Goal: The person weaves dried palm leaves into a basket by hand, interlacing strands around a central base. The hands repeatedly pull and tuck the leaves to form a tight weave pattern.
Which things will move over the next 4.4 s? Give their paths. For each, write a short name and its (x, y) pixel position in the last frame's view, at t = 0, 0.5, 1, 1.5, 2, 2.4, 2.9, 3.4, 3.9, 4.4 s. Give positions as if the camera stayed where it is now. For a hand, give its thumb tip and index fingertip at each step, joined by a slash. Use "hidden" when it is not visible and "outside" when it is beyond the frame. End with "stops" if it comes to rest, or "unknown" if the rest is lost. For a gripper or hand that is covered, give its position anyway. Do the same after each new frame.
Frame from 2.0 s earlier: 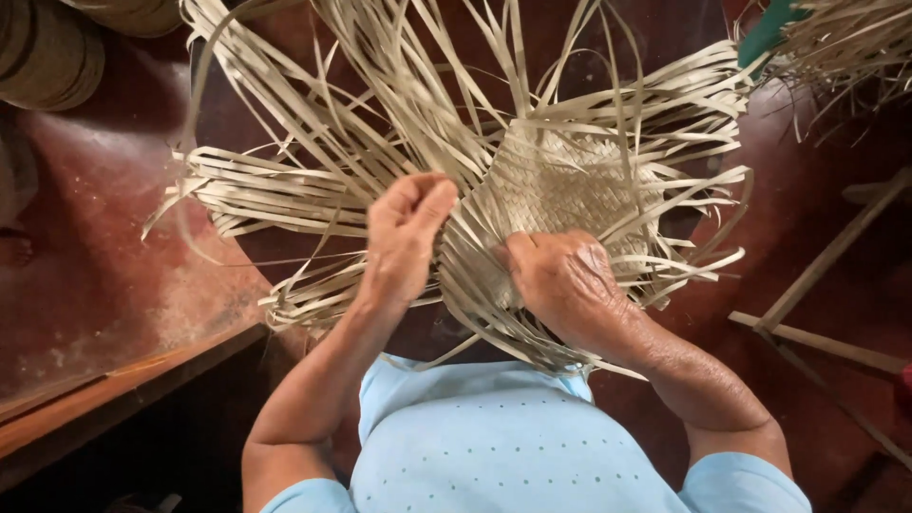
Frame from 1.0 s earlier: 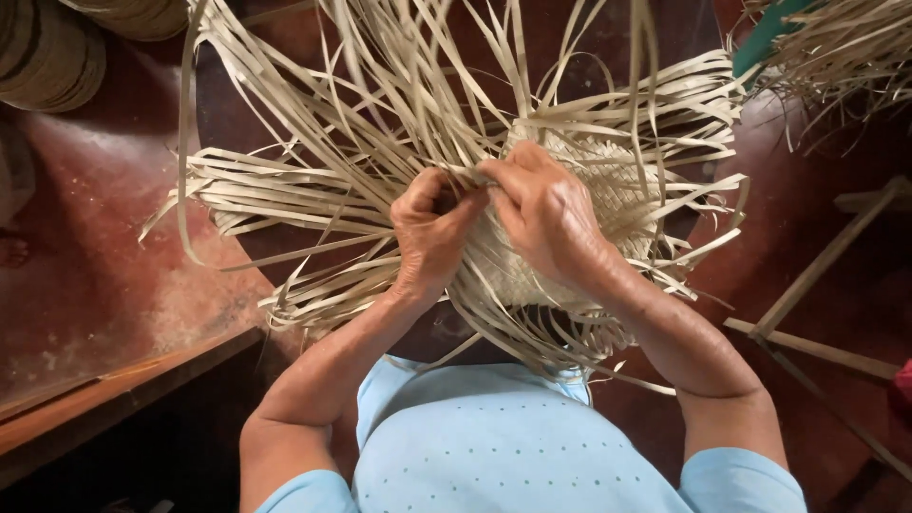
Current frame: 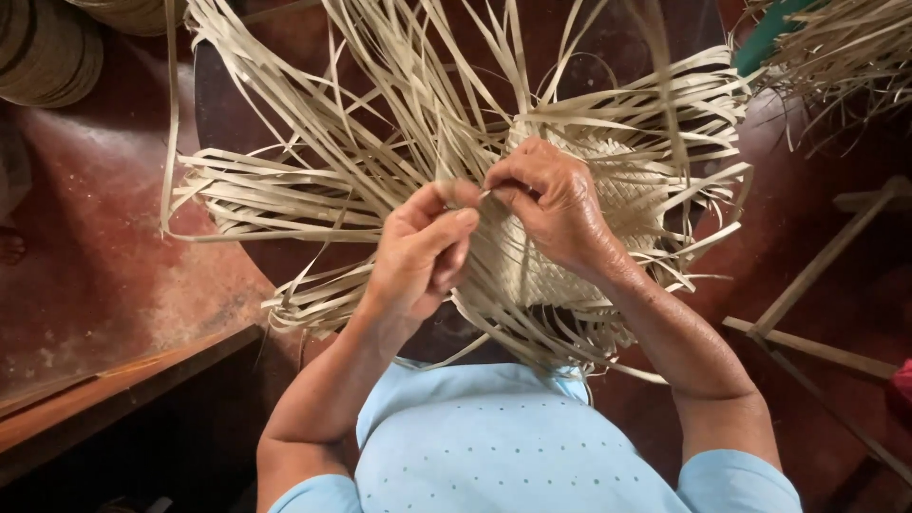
left hand: (467, 213)/(469, 189) (471, 222)/(459, 202) (453, 202)/(445, 216) (459, 210)/(458, 213) (461, 199)/(453, 195) (459, 206)/(460, 212) (476, 200)/(473, 211) (461, 195)/(460, 213) (475, 197)/(473, 207) (462, 197)/(462, 204)
right hand: (492, 187)/(482, 184) (492, 187)/(485, 180) (503, 242)/(515, 240) (476, 205)/(470, 199) (454, 188)/(454, 191) (459, 193)/(456, 194) (470, 238)/(481, 240) (501, 227)/(525, 246) (494, 227)/(520, 238) (499, 240)/(502, 256)

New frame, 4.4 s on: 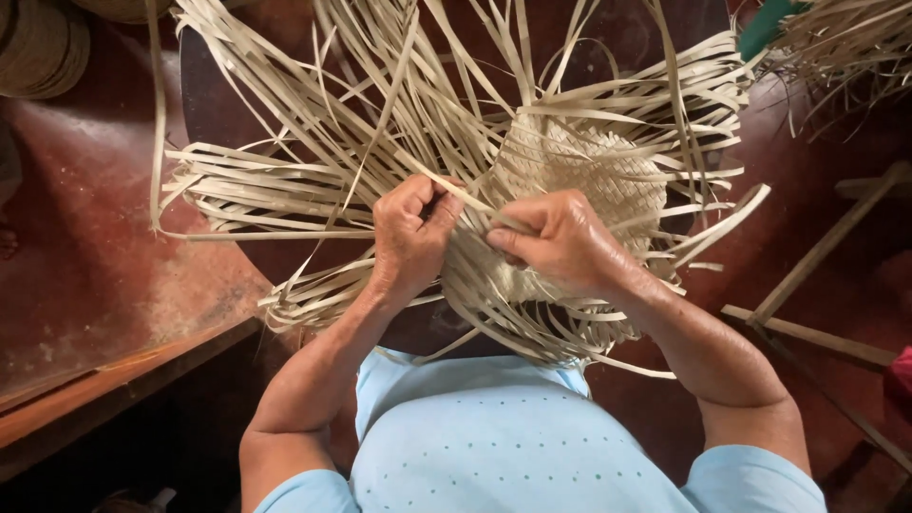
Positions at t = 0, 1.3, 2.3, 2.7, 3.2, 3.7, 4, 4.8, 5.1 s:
left hand: (456, 192)/(457, 199) (455, 193)/(447, 208) (472, 192)/(456, 220) (472, 186)/(454, 207) (470, 183)/(456, 206) (476, 195)/(464, 207) (478, 189)/(460, 209) (481, 172)/(453, 207) (479, 175)/(457, 207)
right hand: (494, 235)/(497, 252) (489, 209)/(489, 203) (505, 226)/(516, 226) (495, 218)/(518, 246) (500, 207)/(490, 196) (490, 173)/(475, 144) (480, 168)/(477, 174) (496, 213)/(511, 210) (494, 218)/(512, 238)

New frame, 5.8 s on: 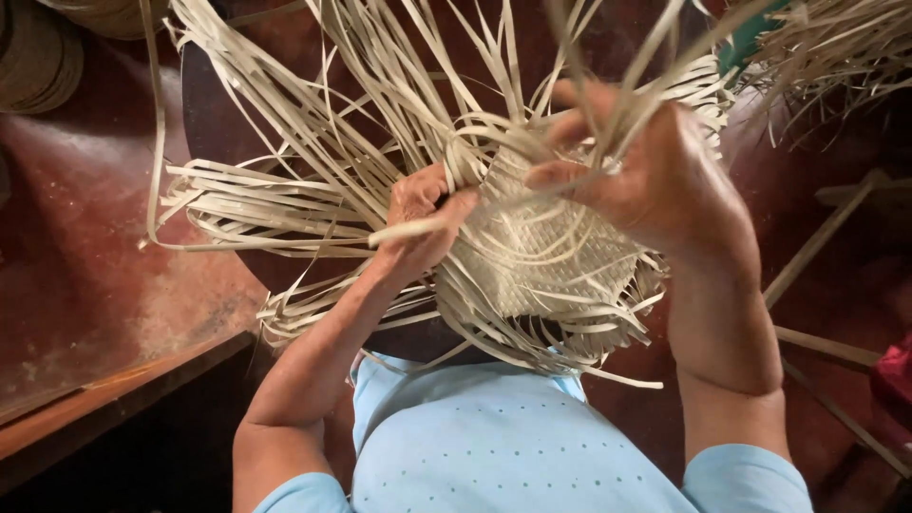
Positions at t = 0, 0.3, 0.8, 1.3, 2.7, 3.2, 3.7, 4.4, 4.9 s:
left hand: (478, 190)/(478, 196) (485, 184)/(475, 194) (425, 128)/(435, 135) (377, 146)/(352, 120) (269, 159)/(169, 179) (247, 146)/(156, 150) (464, 166)/(443, 172) (493, 190)/(474, 187) (477, 180)/(455, 199)
right hand: (536, 170)/(554, 122) (551, 311)/(517, 307) (509, 263)/(521, 257) (517, 237)/(517, 247) (588, 164)/(561, 202) (530, 198)/(530, 134) (496, 218)/(494, 198) (489, 206)/(478, 177) (481, 195)/(474, 185)

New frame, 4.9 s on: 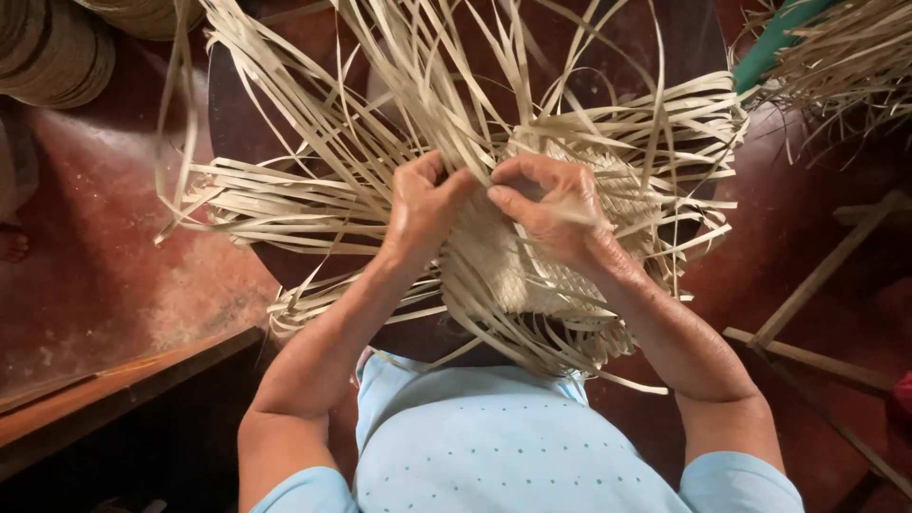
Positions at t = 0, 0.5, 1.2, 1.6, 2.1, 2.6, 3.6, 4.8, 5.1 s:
left hand: (489, 177)/(467, 195) (478, 215)/(473, 177) (145, 328)/(56, 310) (470, 193)/(446, 179) (462, 211)/(462, 214) (462, 209)/(463, 211) (464, 197)/(461, 215) (466, 191)/(469, 195) (474, 198)/(468, 202)
right hand: (493, 193)/(486, 182) (492, 190)/(489, 180) (498, 184)/(490, 186) (502, 235)/(512, 228) (500, 253)/(499, 251) (462, 189)/(459, 189) (481, 229)/(474, 235) (497, 236)/(485, 238) (498, 188)/(470, 176)

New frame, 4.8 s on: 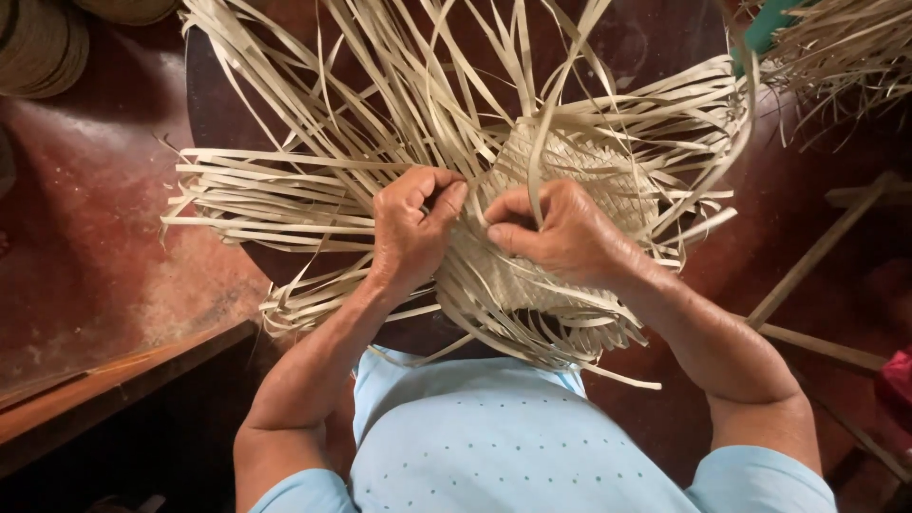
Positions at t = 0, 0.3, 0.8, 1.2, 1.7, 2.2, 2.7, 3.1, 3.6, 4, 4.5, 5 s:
left hand: (459, 185)/(462, 189) (467, 193)/(461, 196) (470, 191)/(464, 199) (475, 180)/(452, 209) (486, 178)/(456, 213) (475, 173)/(456, 205) (471, 184)/(473, 184) (479, 175)/(464, 198) (473, 178)/(470, 204) (486, 167)/(463, 198) (486, 166)/(464, 196) (483, 180)/(471, 194)
right hand: (492, 232)/(479, 235) (492, 184)/(463, 171) (477, 179)/(467, 178) (479, 228)/(496, 232) (497, 216)/(515, 235) (499, 227)/(489, 218) (492, 171)/(467, 150) (469, 152)/(468, 144) (487, 227)/(500, 227) (505, 212)/(527, 221) (504, 211)/(514, 220) (518, 169)/(501, 158)

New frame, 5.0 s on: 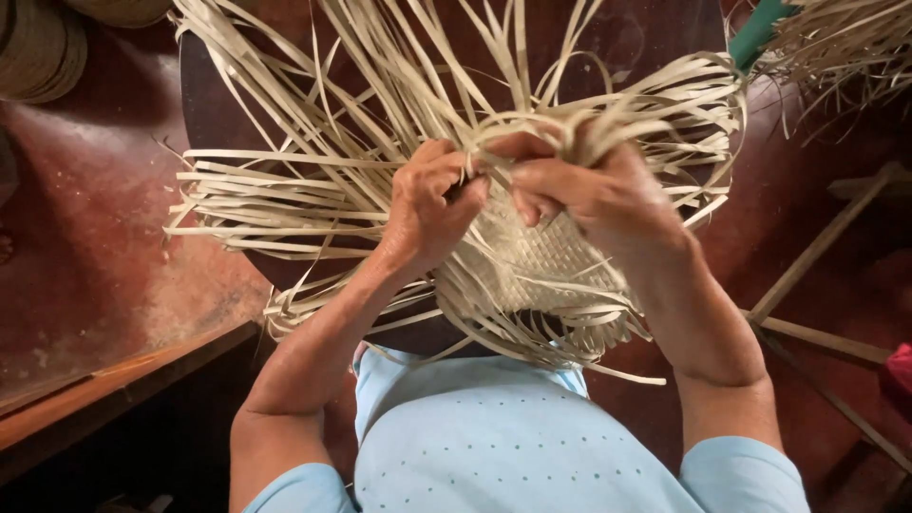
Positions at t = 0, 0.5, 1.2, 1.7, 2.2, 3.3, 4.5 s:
left hand: (482, 182)/(470, 197) (491, 173)/(486, 165) (355, 15)/(359, 27) (495, 154)/(477, 159) (495, 178)/(479, 162) (419, 208)/(438, 184) (466, 179)/(440, 176)
right hand: (516, 174)/(499, 163) (475, 294)/(492, 269) (516, 254)/(529, 255) (515, 261)/(523, 278) (496, 181)/(486, 158) (502, 173)/(488, 165) (507, 237)/(504, 232)

